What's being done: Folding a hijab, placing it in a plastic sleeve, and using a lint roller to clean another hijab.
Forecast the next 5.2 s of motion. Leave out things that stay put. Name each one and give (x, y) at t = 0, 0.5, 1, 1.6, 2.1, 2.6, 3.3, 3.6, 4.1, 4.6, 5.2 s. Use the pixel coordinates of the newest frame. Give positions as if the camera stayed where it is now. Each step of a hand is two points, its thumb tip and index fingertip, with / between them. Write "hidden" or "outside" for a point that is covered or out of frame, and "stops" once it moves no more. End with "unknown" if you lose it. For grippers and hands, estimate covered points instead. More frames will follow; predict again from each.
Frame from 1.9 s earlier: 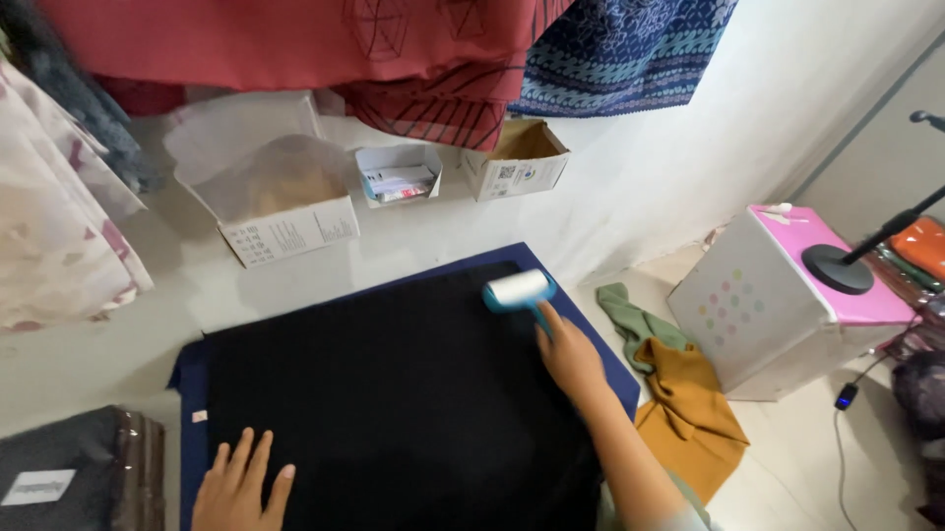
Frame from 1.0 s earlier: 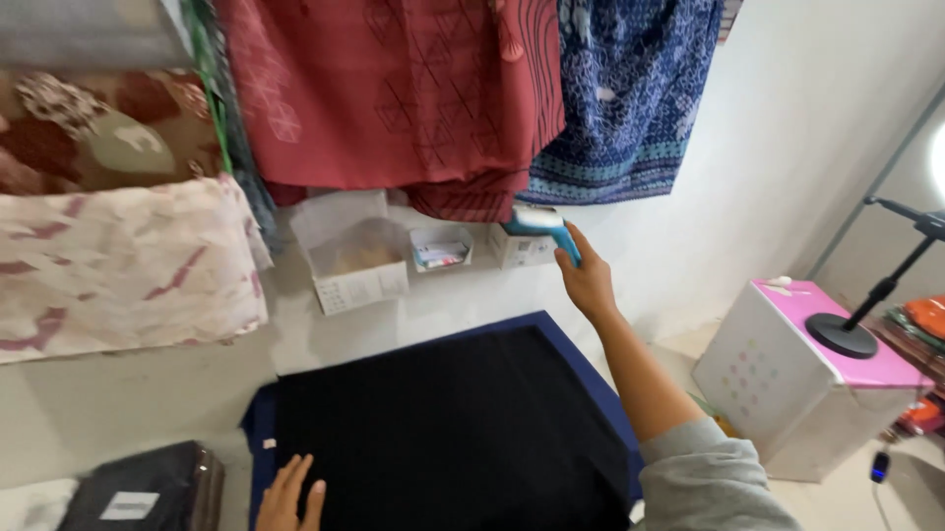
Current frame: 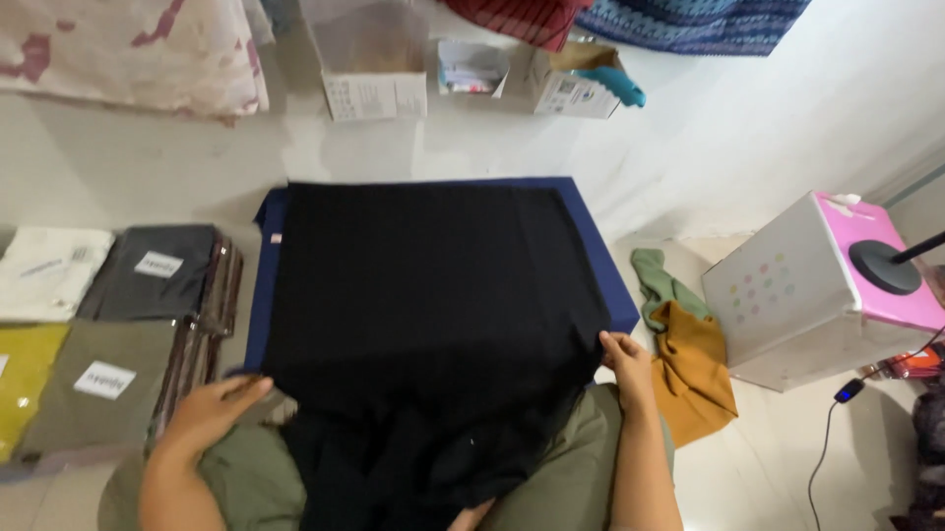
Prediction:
blue lint roller: (607, 80) (607, 80) (607, 80) (607, 80) (607, 80) (607, 80) (607, 80) (607, 80) (607, 80) (598, 66) (474, 257)
black hijab: (431, 332) (441, 338) (441, 343) (411, 243) (415, 252) (403, 265) (424, 304) (418, 303) (416, 302) (418, 288) (400, 253)
left hand: (264, 390)/(249, 388) (266, 376)/(268, 390) (222, 340)/(234, 337) (252, 154)/(250, 165) (282, 186)/(275, 188) (248, 307)/(238, 321) (265, 344)/(248, 383) (263, 333)/(240, 349) (243, 348)/(228, 342) (264, 278)/(247, 253) (280, 275)/(270, 252)
right hand: (607, 336)/(601, 340) (614, 339)/(614, 345) (643, 310)/(636, 307) (588, 141)/(587, 146) (556, 175)/(563, 180) (543, 287)/(551, 298) (611, 316)/(622, 304) (597, 322)/(601, 321) (594, 327)/(587, 320) (602, 82)/(605, 58) (494, 285)/(487, 244)

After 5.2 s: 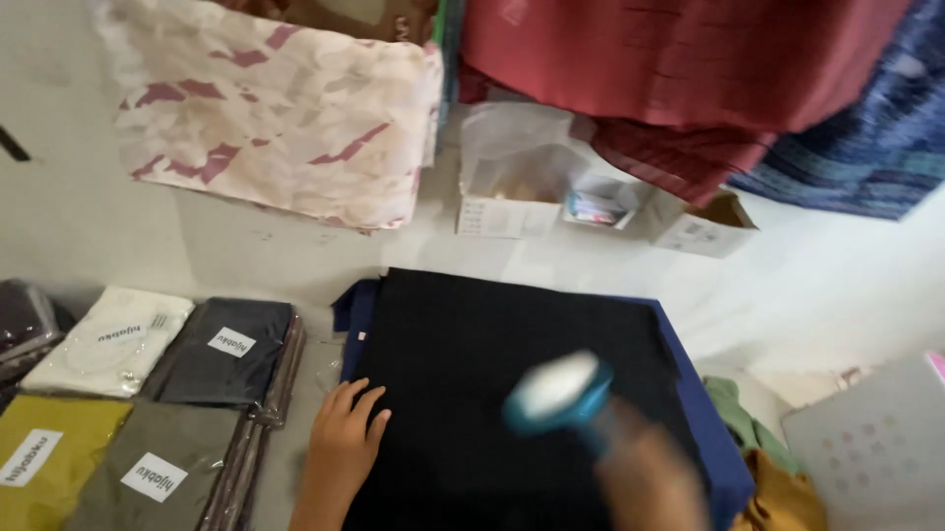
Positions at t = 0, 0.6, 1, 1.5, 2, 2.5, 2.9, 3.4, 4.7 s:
blue lint roller: (565, 398) (401, 297) (518, 486) (481, 291) (571, 461) (550, 319) (621, 492) (605, 313) (716, 269)
black hijab: (509, 406) (527, 404) (526, 402) (514, 403) (504, 392) (496, 401) (493, 392) (483, 399) (504, 398)
left hand: (385, 415)/(379, 390) (373, 412)/(364, 385) (380, 417)/(366, 387) (411, 415)/(392, 377) (410, 416)/(391, 380) (402, 422)/(384, 389) (400, 424)/(382, 390) (397, 428)/(379, 393) (399, 421)/(382, 388)
right hand: (612, 461)/(609, 415) (414, 329)/(416, 298) (542, 499)/(546, 453) (487, 328)/(500, 299) outside/(607, 487) (560, 356)/(571, 329) outside/(659, 525) (614, 347)/(626, 324) (751, 336)/(772, 301)

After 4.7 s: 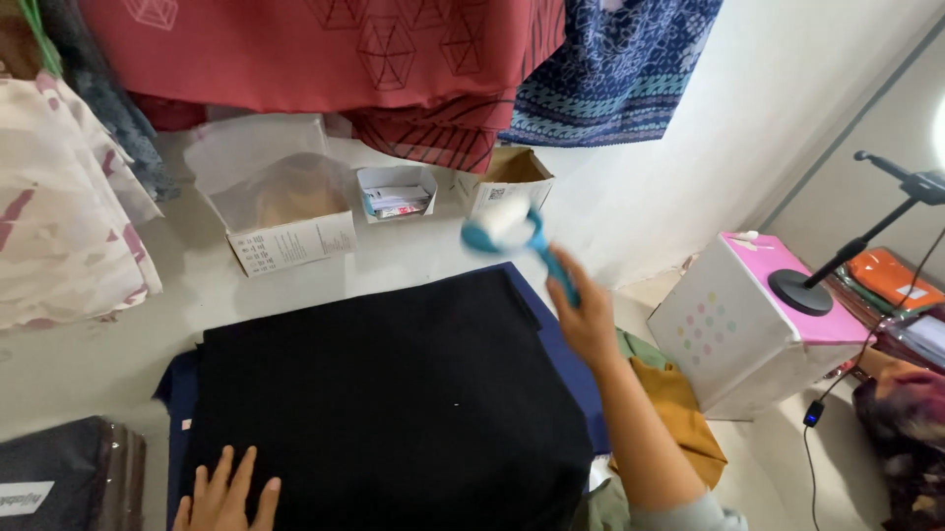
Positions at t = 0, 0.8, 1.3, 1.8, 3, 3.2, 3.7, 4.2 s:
blue lint roller: (509, 232) (522, 182) stops
black hijab: (387, 413) (385, 431) (395, 460) (396, 469) (380, 397) (376, 402) (365, 421) (370, 423)
left hand: (275, 486)/(247, 459) outside outside outside (205, 379)/(194, 365) (199, 381)/(181, 366) outside outside
right hand: (548, 283)/(554, 246) (596, 416)/(600, 408) (570, 436)/(571, 413) (585, 460)/(574, 450) (495, 301)/(499, 283) (524, 297)/(519, 276) (526, 419)/(548, 397) (544, 413)/(550, 418)

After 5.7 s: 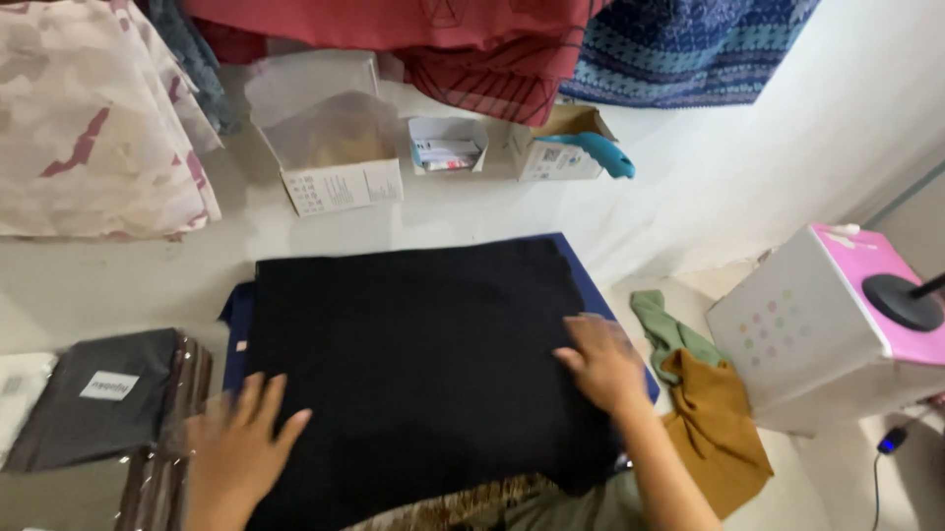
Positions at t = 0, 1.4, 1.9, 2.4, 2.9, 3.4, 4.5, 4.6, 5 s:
blue lint roller: (594, 146) (600, 119) (316, 392) (298, 359) (380, 344) (394, 367) (505, 424) (527, 449) (492, 272)
left hand: (304, 417)/(273, 382) (181, 440)/(178, 418) (186, 422)/(185, 400) (198, 422)/(195, 398) (313, 416)/(291, 383) (312, 418)/(292, 389) (313, 426)/(293, 395) stops
right hand: (560, 351)/(571, 318) (628, 174)/(640, 141) (345, 439)/(335, 398) (325, 404)/(314, 364) (394, 396)/(397, 356) (415, 425)/(415, 379) (537, 502)/(536, 452) outside/(564, 482) (498, 313)/(512, 284)

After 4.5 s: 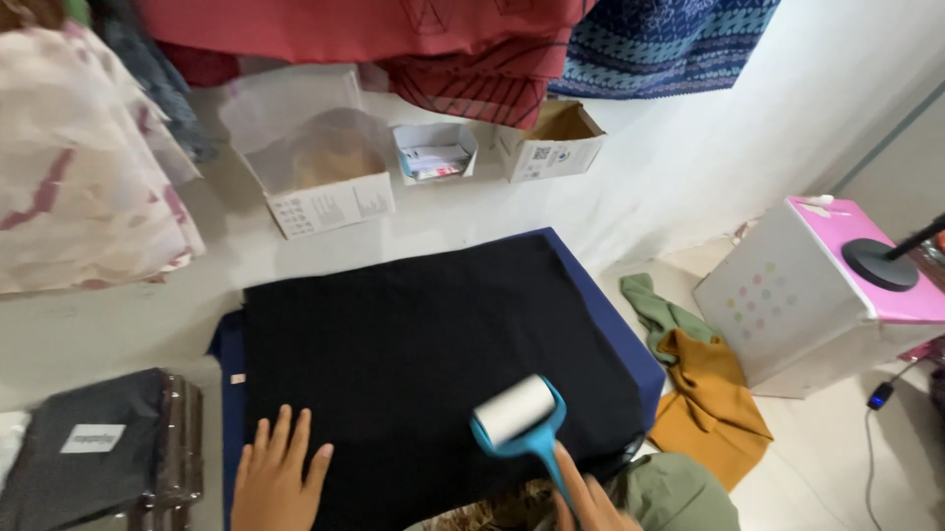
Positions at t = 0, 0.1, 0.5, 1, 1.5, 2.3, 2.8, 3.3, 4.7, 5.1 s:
blue lint roller: (523, 422) (545, 443) (492, 270) (579, 409) (546, 258) (641, 325) (588, 135) stops
black hijab: (428, 376) (428, 374) (421, 388) (420, 374) (406, 374) (423, 375) (442, 378) (415, 377) (426, 386) (400, 263)
left hand: (327, 448)/(302, 418) (328, 449)/(303, 417) (326, 452)/(302, 421) (328, 454)/(306, 421) (322, 450)/(298, 419) (298, 450)/(288, 424) (255, 470)/(238, 448) (234, 504)/outside (211, 503)/(219, 509) (99, 267)/(101, 270)
right hand: (565, 495)/(559, 447) (595, 519)/(588, 472) (503, 311)/(513, 280) (615, 493)/(617, 435) (557, 298)/(568, 267) (678, 398)/(689, 352) (669, 181)/(656, 160) (630, 402)/(631, 395) (649, 385)/(643, 375) (641, 161)/(634, 164)

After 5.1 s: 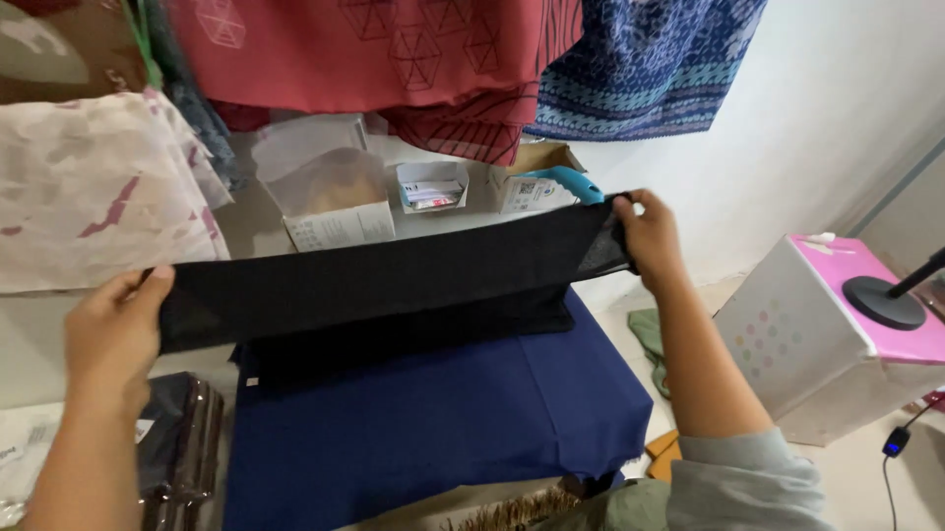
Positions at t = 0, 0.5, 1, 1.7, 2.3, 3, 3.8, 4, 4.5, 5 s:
blue lint roller: (567, 180) (567, 180) (567, 180) (567, 180) (567, 180) (567, 180) (545, 165) (525, 206) (285, 342) (431, 481)
black hijab: (406, 288) (424, 362) (425, 369) (426, 363) (428, 362) (425, 375) (443, 380) stops
left hand: (158, 276)/(158, 279) (267, 424)/(250, 431) (276, 525)/(260, 491) (241, 464)/(229, 469) (245, 464)/(228, 463) (356, 426)/(345, 389) (296, 432)/(277, 406) (276, 425)/(253, 396) (254, 417)/(245, 393) (317, 420)/(296, 393)
right hand: (620, 202)/(615, 204) (584, 346)/(594, 342) (566, 401)/(575, 389) (592, 378)/(616, 369) (614, 381)/(624, 370) (499, 394)/(503, 354) (572, 173)/(580, 172) (563, 264)/(573, 238) (307, 376)/(306, 346) outside/(464, 501)

